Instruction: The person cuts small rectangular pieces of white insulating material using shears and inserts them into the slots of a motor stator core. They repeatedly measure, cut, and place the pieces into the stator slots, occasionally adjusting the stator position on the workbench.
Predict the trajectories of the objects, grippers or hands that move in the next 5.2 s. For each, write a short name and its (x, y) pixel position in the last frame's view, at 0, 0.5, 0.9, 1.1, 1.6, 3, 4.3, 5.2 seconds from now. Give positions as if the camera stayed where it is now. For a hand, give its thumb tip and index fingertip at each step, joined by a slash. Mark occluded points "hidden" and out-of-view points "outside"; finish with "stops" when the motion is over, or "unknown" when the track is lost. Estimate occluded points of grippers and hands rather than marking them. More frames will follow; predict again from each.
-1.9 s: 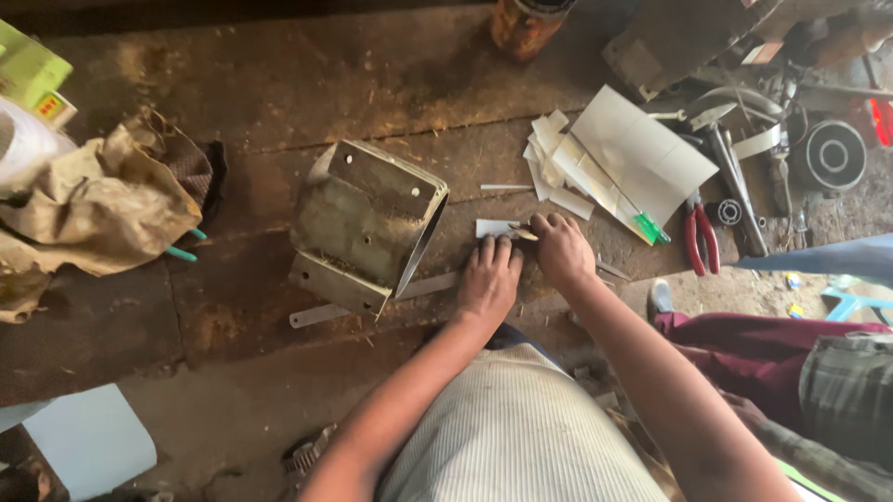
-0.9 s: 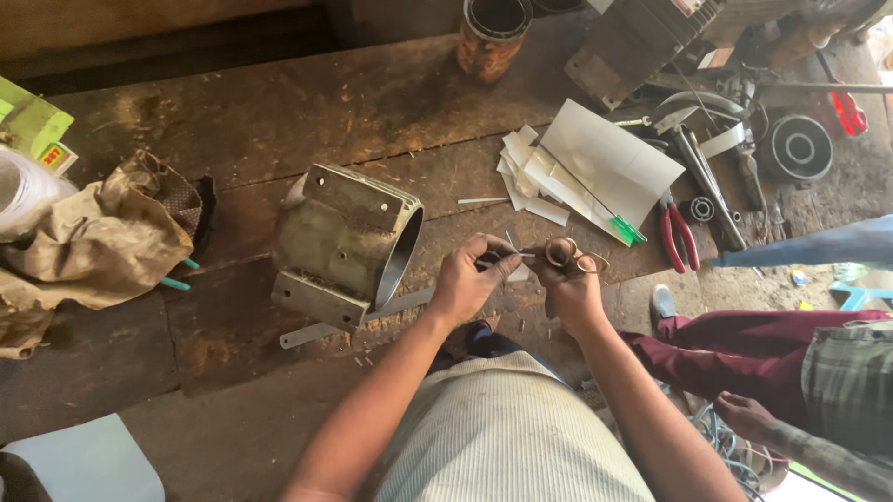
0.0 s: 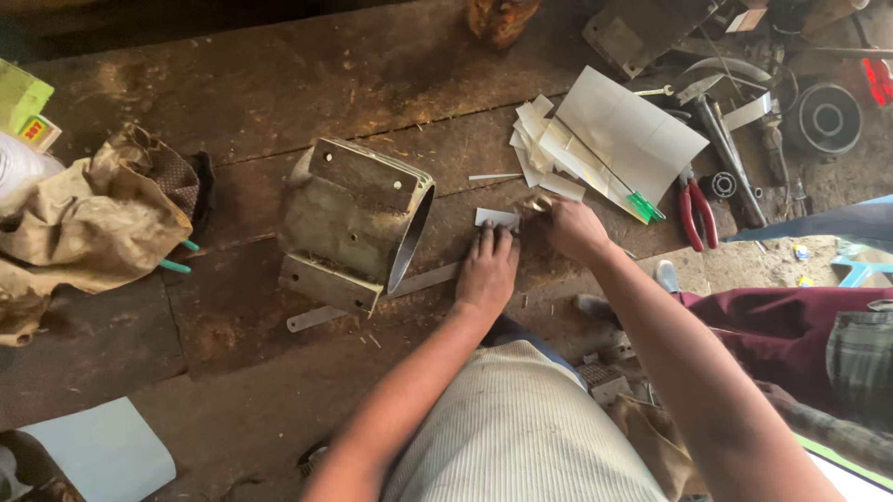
small white insulation piece: (497, 220) (497, 218) (510, 237) (519, 249) (441, 257) (419, 238) hidden hidden
left hand: (510, 258)/(511, 236) (513, 255)/(514, 238) (518, 229)/(528, 211) (495, 247)/(497, 234) (431, 318)/(419, 315) (395, 338)/(385, 332) (423, 350)/(412, 346) (570, 323)/(575, 306)
right hand: (530, 213)/(532, 206) (539, 223)/(531, 209) (556, 207)/(575, 179) (526, 269)/(535, 230) (442, 265)/(440, 246) (424, 246)/(423, 234) (510, 224)/(513, 211) (594, 320)/(597, 311)

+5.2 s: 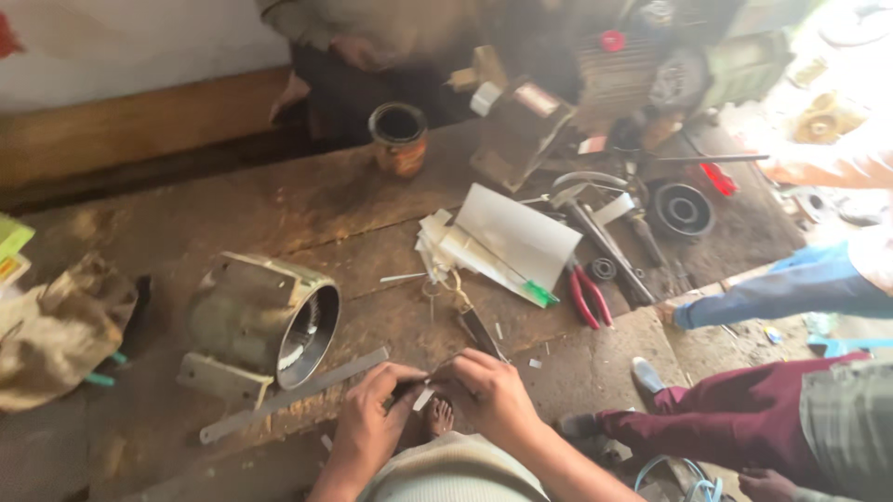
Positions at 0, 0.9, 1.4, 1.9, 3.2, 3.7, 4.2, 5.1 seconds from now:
small white insulation piece: (423, 397) (403, 422) (390, 418) (376, 435) (364, 402) (364, 411) (377, 407) (401, 317)
left hand: (417, 391)/(419, 374) (406, 393)/(406, 384) (376, 395)/(383, 390) (365, 401)/(373, 402) (357, 410)/(357, 384) (354, 408)/(365, 395) (375, 389)/(373, 384) (417, 353)/(416, 339)
right hand: (437, 387)/(438, 378) (418, 399)/(425, 386) (397, 405)/(393, 392) (382, 416)/(373, 404) (388, 400)/(390, 382) (373, 420)/(374, 408) (396, 393)/(398, 387) (429, 316)/(433, 302)

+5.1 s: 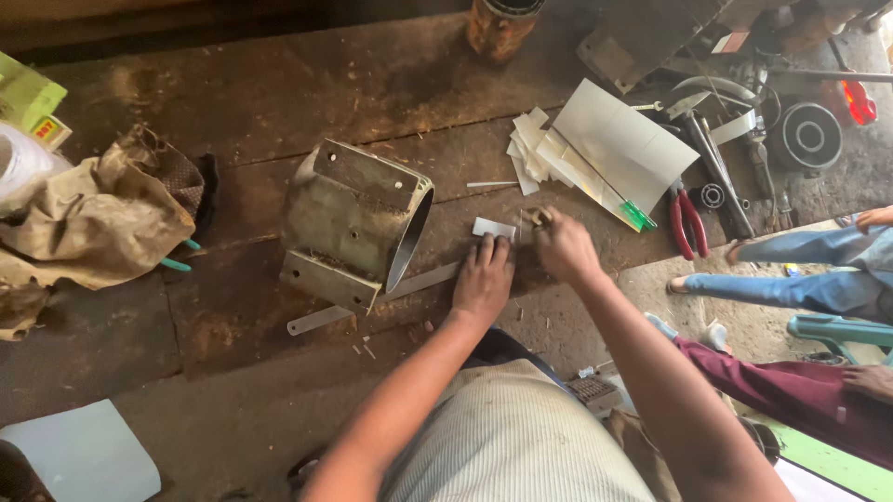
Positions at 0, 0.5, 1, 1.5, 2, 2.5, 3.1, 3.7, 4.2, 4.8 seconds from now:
brass-handled shears: (561, 240) (563, 246) (566, 233) (585, 266) (556, 251) (567, 252) (568, 221) stops
small white insulation piece: (494, 229) (493, 227) (492, 229) (540, 255) (496, 233) (496, 233) (496, 257) (496, 289) (429, 237) (424, 239)
left hand: (510, 268)/(508, 253) (506, 271)/(508, 248) (514, 249)/(528, 235) (537, 245)/(530, 237) (514, 260)/(514, 249) (505, 275)/(510, 252) (517, 256)/(534, 243) (480, 287)/(481, 281) (411, 339)/(409, 331) (398, 339)/(398, 333)
right hand: (532, 232)/(537, 217) (533, 235)/(526, 221) (537, 218)/(538, 215) (549, 250)/(554, 244) (532, 241)/(543, 231) (538, 243)/(532, 230) (557, 223)/(585, 179) (499, 308)/(498, 280) (423, 239)/(422, 223) (427, 252)/(427, 227)

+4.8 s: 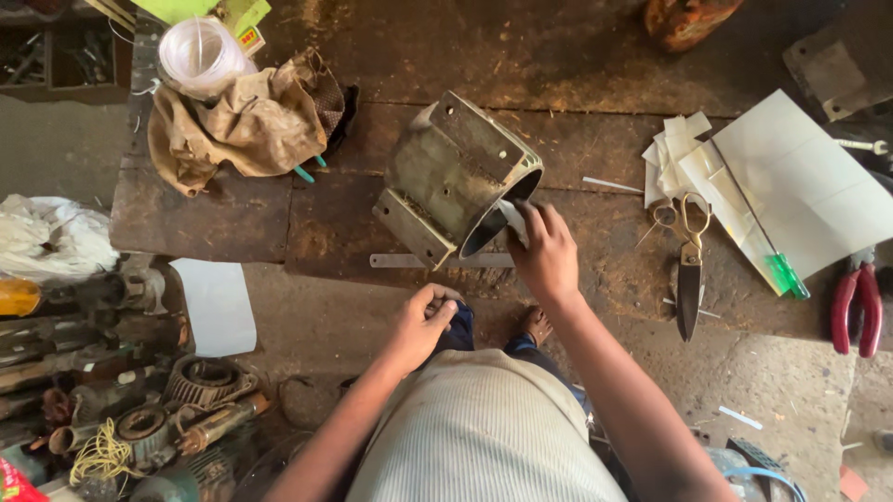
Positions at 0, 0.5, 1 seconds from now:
left hand: (455, 305)/(458, 299) (452, 312)/(453, 306) (466, 330)/(466, 325)

